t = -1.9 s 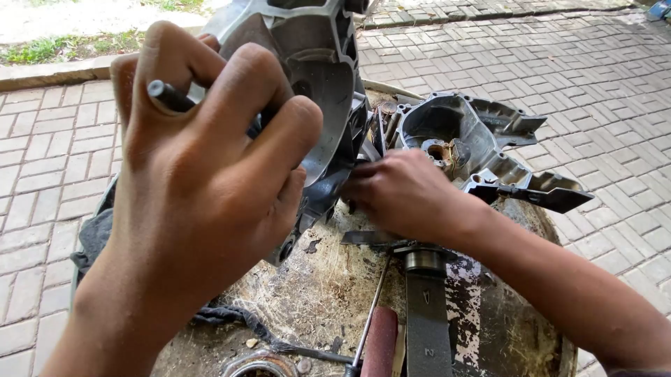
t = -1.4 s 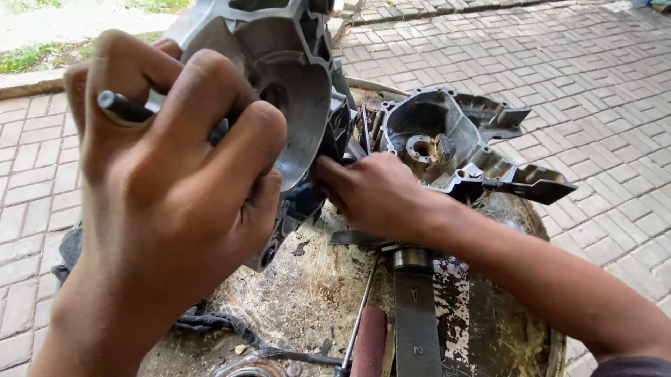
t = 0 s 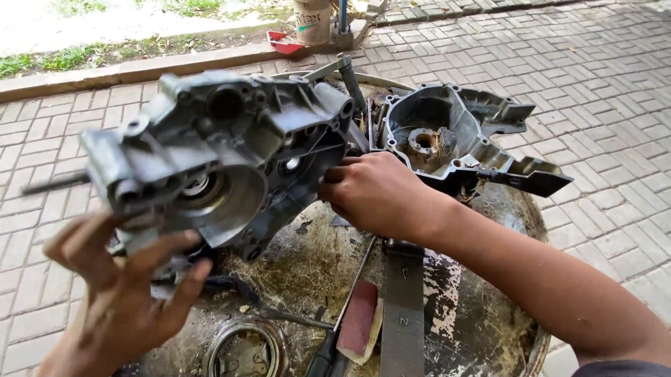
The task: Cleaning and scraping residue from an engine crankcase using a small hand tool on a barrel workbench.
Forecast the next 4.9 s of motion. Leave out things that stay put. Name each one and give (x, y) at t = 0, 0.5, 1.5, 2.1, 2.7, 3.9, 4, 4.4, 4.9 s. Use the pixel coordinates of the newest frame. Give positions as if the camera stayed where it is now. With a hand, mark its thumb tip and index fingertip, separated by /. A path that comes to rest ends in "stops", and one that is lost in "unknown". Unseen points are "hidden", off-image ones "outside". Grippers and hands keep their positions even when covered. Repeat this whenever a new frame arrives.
aluminium crankcase half with studs: (225, 162) (200, 172) (218, 176) (267, 162) (262, 139) (215, 130) stops
left hand: (211, 266)/(190, 240) (125, 235)/(98, 236) (212, 248)/(180, 139) (192, 187)/(242, 128) (318, 188)/(278, 98) (267, 94)/(272, 70) (269, 96)/(276, 70) (275, 89)/(281, 67) (283, 97)/(289, 72)
right hand: (326, 199)/(319, 196) (324, 176)/(330, 189) (315, 178)/(304, 170) (339, 191)/(351, 198) (333, 188)/(335, 188) (325, 187)/(316, 195) (323, 194)/(311, 197) (323, 185)/(310, 189) (327, 184)/(309, 188)

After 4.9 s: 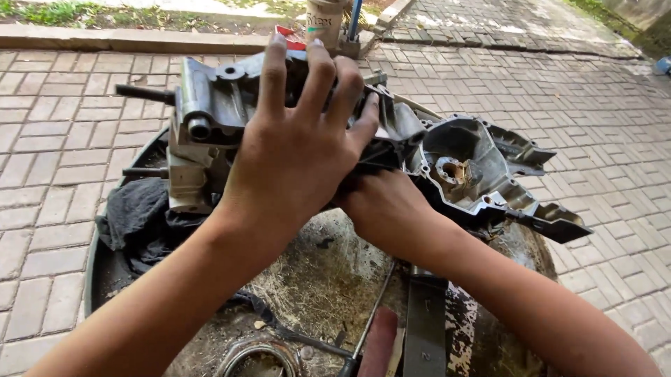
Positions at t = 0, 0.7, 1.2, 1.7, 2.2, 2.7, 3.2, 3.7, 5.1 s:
left hand: (347, 108)/(359, 83) (345, 103)/(359, 86) (342, 123)/(368, 87) (356, 131)/(373, 91) (348, 135)/(377, 90) (363, 136)/(374, 84) (358, 135)/(372, 85) (343, 115)/(365, 83) (348, 110)/(369, 81)
right hand: (360, 200)/(339, 202) (364, 204)/(327, 203) (372, 205)/(330, 209) (365, 201)/(332, 204) (357, 198)/(342, 200) (359, 194)/(350, 197) (348, 189)/(341, 192) (348, 191)/(356, 200) (343, 194)/(349, 211)

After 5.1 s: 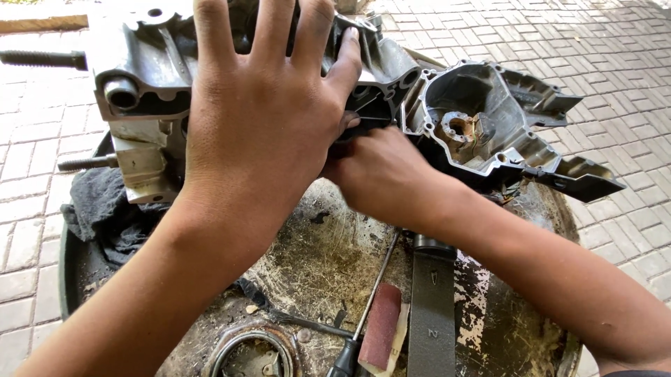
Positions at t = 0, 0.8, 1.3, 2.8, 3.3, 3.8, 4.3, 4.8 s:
aluminium crankcase half with studs: (239, 92) (245, 95) (244, 90) (242, 91) (251, 92) (258, 95) (250, 92) (241, 89)
thin metal rod with wire brush tip: (312, 325) (312, 325) (312, 325) (312, 325) (299, 315) (317, 343) (367, 158) (453, 182)
small scrap of sandpaper: hidden hidden (371, 159) (315, 228) (323, 250) (331, 272) (339, 294) (339, 294)
left hand: (326, 56)/(348, 14) (313, 76)/(328, 36) (344, 76)/(337, 21) (349, 104)/(327, 19) (350, 118)/(336, 26) (347, 108)/(341, 28) (321, 66)/(338, 26) (321, 67)/(329, 21)
right hand: (332, 163)/(341, 181) (353, 154)/(326, 165) (389, 171)/(374, 164) (330, 221)/(307, 238) (317, 345)/(349, 318) (317, 362)/(323, 340) (391, 185)/(382, 159) (412, 223)/(396, 185)

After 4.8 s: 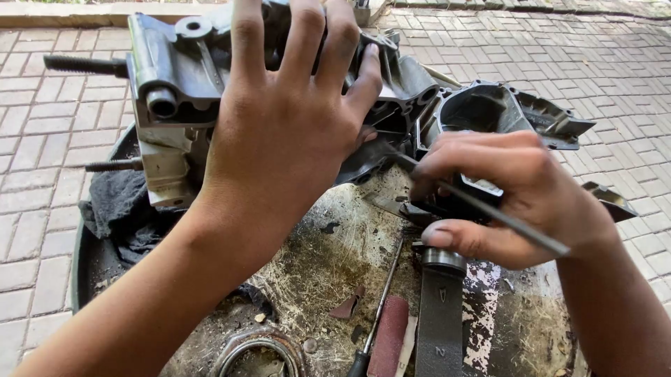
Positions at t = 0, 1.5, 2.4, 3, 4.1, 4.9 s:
thin metal rod with wire brush tip: (472, 201) (386, 194) (406, 176) (402, 175) (396, 189) (323, 329)
small scrap of sandpaper: (346, 306) (346, 306) (346, 306) (346, 306) (346, 306) (354, 252)
left hand: (346, 82)/(358, 39) (350, 75)/(362, 44) (365, 98)/(360, 48) (371, 127)/(366, 53) (375, 132)/(372, 49) (375, 134)/(370, 51)
right hand: (431, 240)/(415, 201) (358, 207)/(364, 189) (380, 178)/(366, 181) (378, 176)/(370, 181) (380, 185)/(379, 201) (386, 325)/(367, 302)

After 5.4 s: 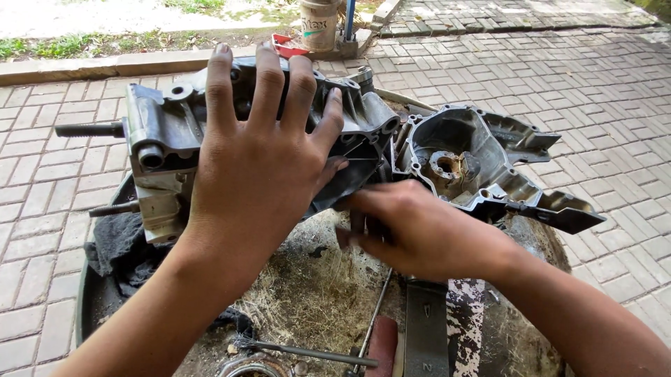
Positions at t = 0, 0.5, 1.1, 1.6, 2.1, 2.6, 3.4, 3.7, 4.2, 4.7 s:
small scrap of sandpaper: (343, 237) hidden hidden hidden hidden (320, 205) (324, 212) (319, 209) (323, 207) (318, 203)
left hand: (344, 161)/(331, 96) (308, 126)/(315, 89) (296, 125)/(312, 86) (283, 149)/(305, 94) (309, 123)/(323, 97) (313, 127)/(323, 99) (324, 113)/(316, 94) (313, 117)/(312, 104) (318, 124)/(317, 102) (312, 116)/(323, 109)
right hand: (342, 243)/(333, 218) (335, 206)/(333, 202) (315, 192)/(335, 209) (321, 189)/(335, 209) (330, 206)/(317, 205) (346, 220)/(331, 212) (333, 247)/(319, 212) (330, 248)/(326, 224) (343, 247)/(323, 222) (350, 233)/(315, 203)

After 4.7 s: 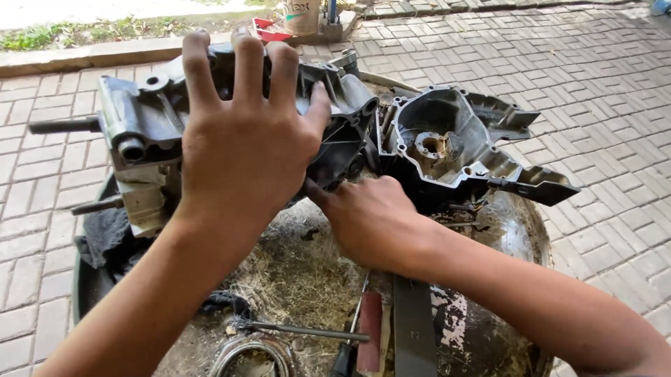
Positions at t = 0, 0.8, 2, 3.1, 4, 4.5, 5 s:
small scrap of sandpaper: (309, 185) (310, 183) (330, 166) (328, 160) hidden hidden hidden
left hand: (296, 97)/(308, 89) (302, 103)/(318, 77) (300, 94)/(311, 86) (292, 96)/(303, 90) (303, 101)/(311, 88) (299, 107)/(313, 88) (299, 99)/(307, 85)
right hand: (341, 211)/(306, 184) (343, 204)/(306, 182) (349, 184)/(327, 160) (351, 189)/(328, 156) (352, 190)/(341, 188) (350, 197)/(330, 178) (320, 190)/(315, 190)

